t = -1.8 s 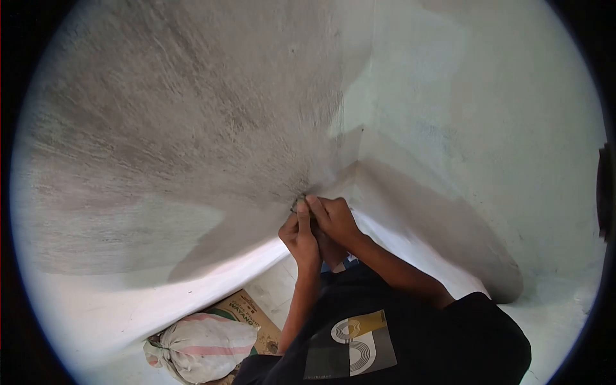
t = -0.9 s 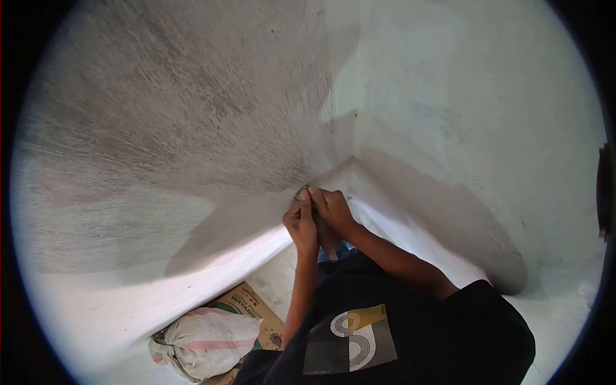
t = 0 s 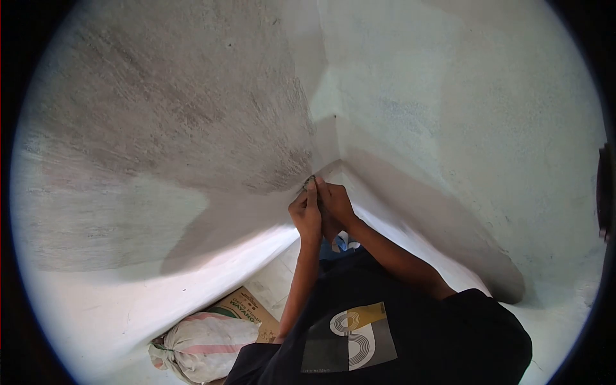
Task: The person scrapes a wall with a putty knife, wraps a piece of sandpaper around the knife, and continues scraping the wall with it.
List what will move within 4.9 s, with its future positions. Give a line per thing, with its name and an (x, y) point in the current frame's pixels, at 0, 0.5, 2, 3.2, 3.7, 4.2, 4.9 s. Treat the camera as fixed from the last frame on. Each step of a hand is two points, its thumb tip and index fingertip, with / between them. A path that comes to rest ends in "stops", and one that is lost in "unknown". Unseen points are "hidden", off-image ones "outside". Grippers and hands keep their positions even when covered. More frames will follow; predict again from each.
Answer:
metal putty knife: (310, 184) (312, 181) (279, 207) (286, 205) (290, 202) (288, 203) (279, 208)
brown sandpaper piece: (329, 227) (332, 226) (307, 248) (316, 244) (316, 245) (315, 243) (311, 247)
left hand: (312, 185)/(320, 197) (314, 182)/(324, 195) (277, 204)/(290, 219) (285, 203)/(297, 217) (291, 203)/(304, 216) (288, 201)/(299, 215) (278, 212)/(292, 218)
right hand: (319, 178)/(317, 192) (322, 174)/(320, 188) (285, 198)/(289, 206) (294, 199)/(297, 208) (298, 198)/(302, 209) (295, 199)/(298, 205) (284, 203)/(290, 207)

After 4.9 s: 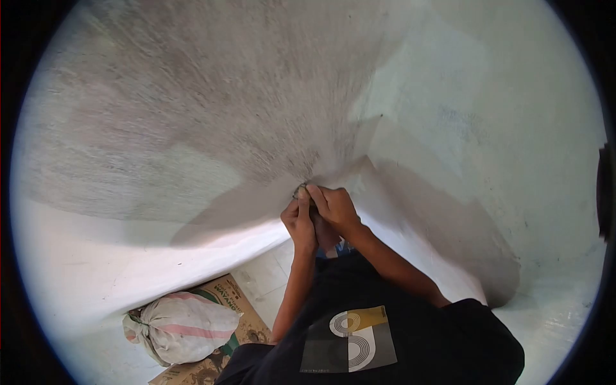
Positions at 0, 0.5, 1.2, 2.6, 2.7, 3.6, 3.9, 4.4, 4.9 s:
metal putty knife: (302, 192) (296, 191) (289, 181) (292, 191) (291, 190) (307, 190) stops
brown sandpaper piece: (326, 235) (321, 239) (316, 240) (315, 242) (315, 241) (323, 246) (325, 242) (327, 238) (330, 233)
left hand: (301, 195)/(313, 204) (294, 193)/(308, 208) (290, 190)/(302, 210) (291, 190)/(304, 204) (289, 193)/(303, 209) (301, 200)/(313, 204) (304, 198)/(317, 211) stops
right hand: (309, 187)/(311, 193) (305, 188)/(306, 197) (300, 178)/(303, 194) (301, 184)/(303, 198) (299, 185)/(301, 198) (325, 212)/(314, 221) (301, 232)/(306, 207) (300, 228)/(307, 203) (303, 226)/(305, 199)

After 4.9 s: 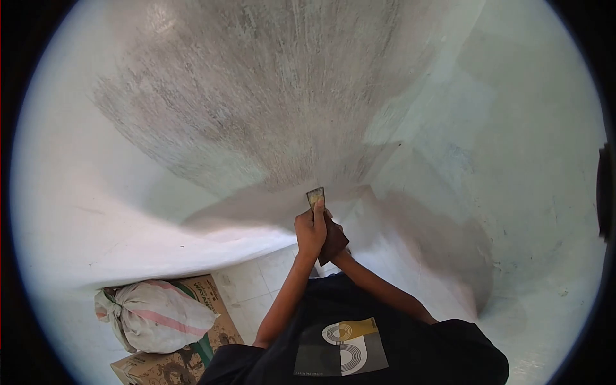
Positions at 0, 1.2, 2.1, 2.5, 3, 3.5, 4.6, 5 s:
brown sandpaper piece: (333, 241) (325, 244) (320, 247) (325, 242) stops
left hand: (320, 202)/(326, 216) (317, 200)/(323, 202) (308, 196)/(314, 210) (311, 196)/(314, 204) (307, 194)/(311, 203) (308, 192)/(312, 203) (311, 195)/(312, 203) (315, 201)/(317, 209)
right hand: (308, 231)/(315, 208) (337, 207)/(319, 206) (318, 198)/(310, 211) (319, 194)/(312, 208) (316, 191)/(309, 207) (317, 189)/(309, 207) (324, 194)/(315, 207) (323, 199)/(315, 215)

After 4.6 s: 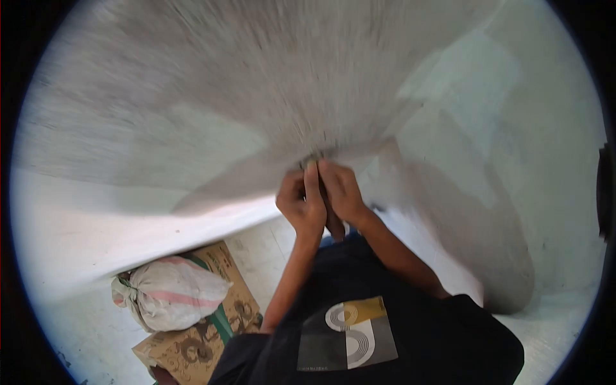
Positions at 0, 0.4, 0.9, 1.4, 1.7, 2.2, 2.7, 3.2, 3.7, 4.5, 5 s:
metal putty knife: (313, 161) (318, 169) (320, 165) (321, 166) (320, 167) (326, 164) (324, 160) (327, 161) (331, 160) (319, 163) (315, 170)
brown sandpaper piece: (333, 219) (335, 217) (337, 216) (340, 216) (339, 216) (344, 214) (342, 211) (344, 210) (348, 208) (343, 212) (337, 216)
left hand: (311, 168)/(313, 177) (317, 172)/(321, 180) (320, 170)/(323, 178) (318, 171)/(322, 179) (319, 170)/(323, 179) (325, 166)/(327, 175) (322, 166)/(326, 173) (326, 166)/(328, 171) (333, 161)/(336, 168) (319, 165)/(325, 172) (313, 173)/(320, 181)
right hand: (326, 165)/(318, 180) (327, 169)/(319, 187) (331, 167)/(322, 185) (329, 168)/(318, 182) (330, 165)/(317, 181) (336, 164)/(323, 178) (335, 162)/(322, 177) (341, 164)/(326, 176) (343, 162)/(329, 173) (331, 164)/(320, 174) (325, 169)/(318, 181)

